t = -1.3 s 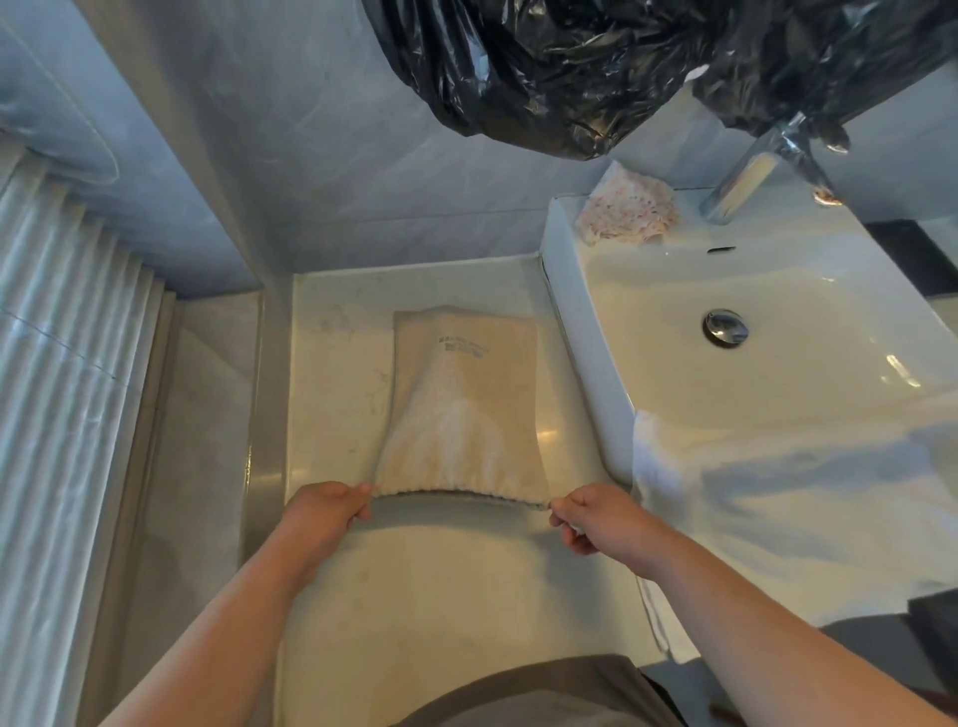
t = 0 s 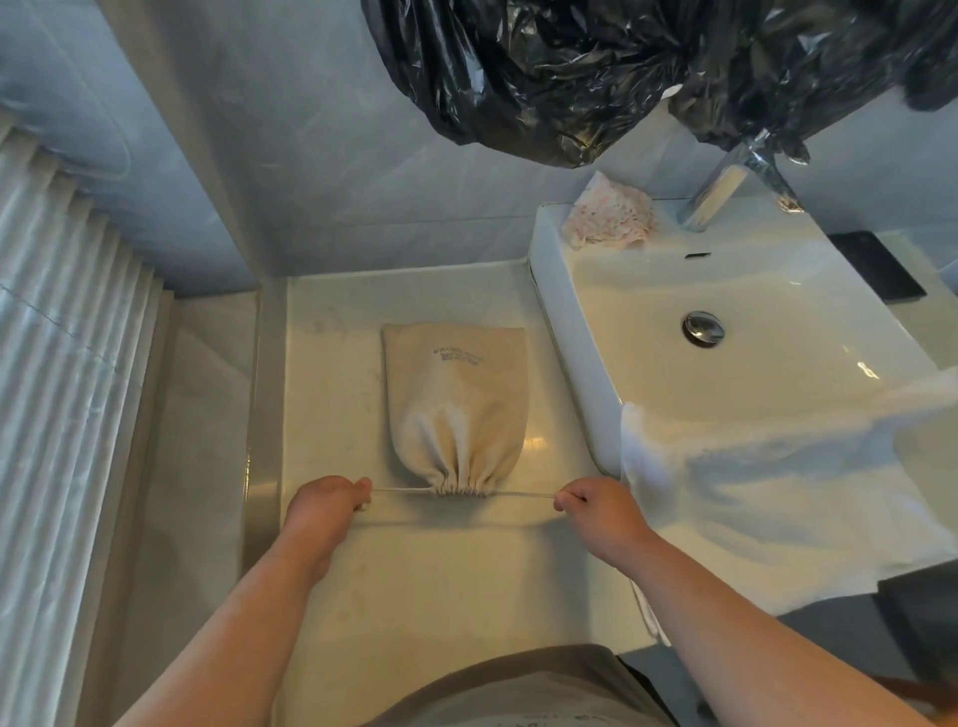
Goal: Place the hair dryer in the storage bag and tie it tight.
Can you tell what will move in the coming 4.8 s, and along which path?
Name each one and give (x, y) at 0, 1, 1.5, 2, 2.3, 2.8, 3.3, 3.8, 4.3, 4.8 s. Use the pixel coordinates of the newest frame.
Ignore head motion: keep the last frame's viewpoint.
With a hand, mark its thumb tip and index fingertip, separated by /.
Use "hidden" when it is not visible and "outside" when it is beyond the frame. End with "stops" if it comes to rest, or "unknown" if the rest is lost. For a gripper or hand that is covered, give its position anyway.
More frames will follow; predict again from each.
beige drawstring bag: (457, 405) (453, 414) (456, 420) (461, 430) (462, 441) (569, 491) outside outside outside outside
left hand: (371, 484)/(358, 505) (454, 486)/(454, 473) (386, 397)/(376, 397) (407, 400)/(401, 407) (399, 411)/(396, 410) (466, 445)/(468, 437) (882, 610)/(845, 589) outside outside outside
right hand: (563, 498)/(556, 515) (544, 475)/(544, 485) (539, 473)/(541, 505) (537, 480)/(533, 468) (550, 473)/(536, 466) (690, 515)/(661, 503) outside outside outside outside

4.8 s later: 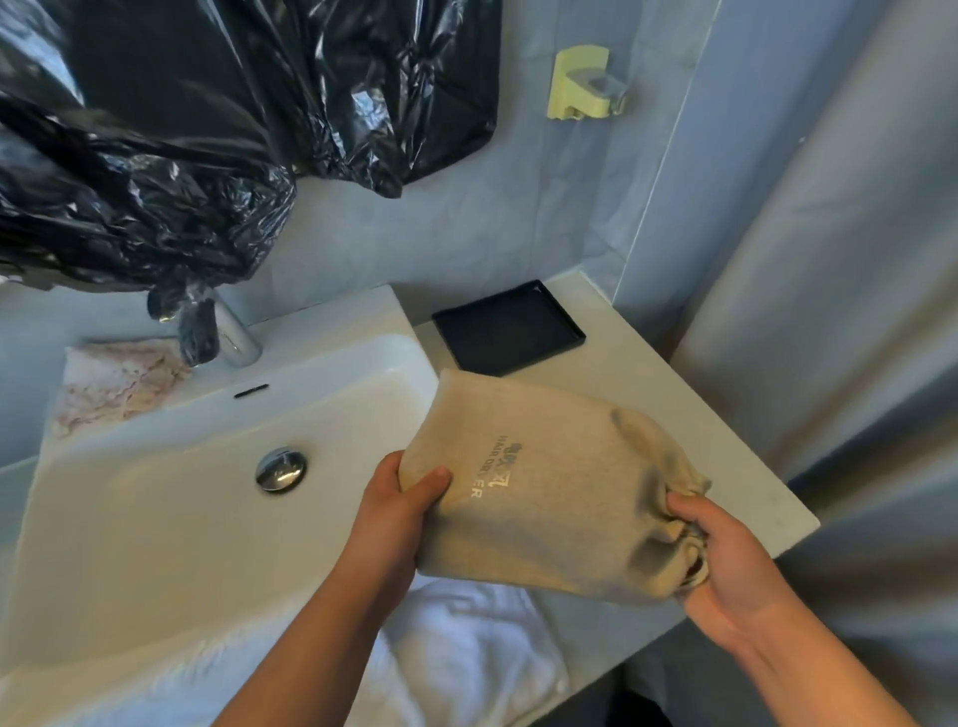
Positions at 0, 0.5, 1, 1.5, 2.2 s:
beige drawstring bag: (549, 489) (681, 418) (617, 375) (539, 320) (511, 314)
left hand: (443, 464)/(436, 455) (597, 417)/(571, 415) (544, 383)/(531, 376) (489, 339)/(486, 328) (464, 318)/(448, 313)
right hand: (656, 496)/(630, 485) (769, 399)/(741, 399) (688, 345)/(665, 342) (588, 295)/(582, 292) (547, 291)/(548, 286)

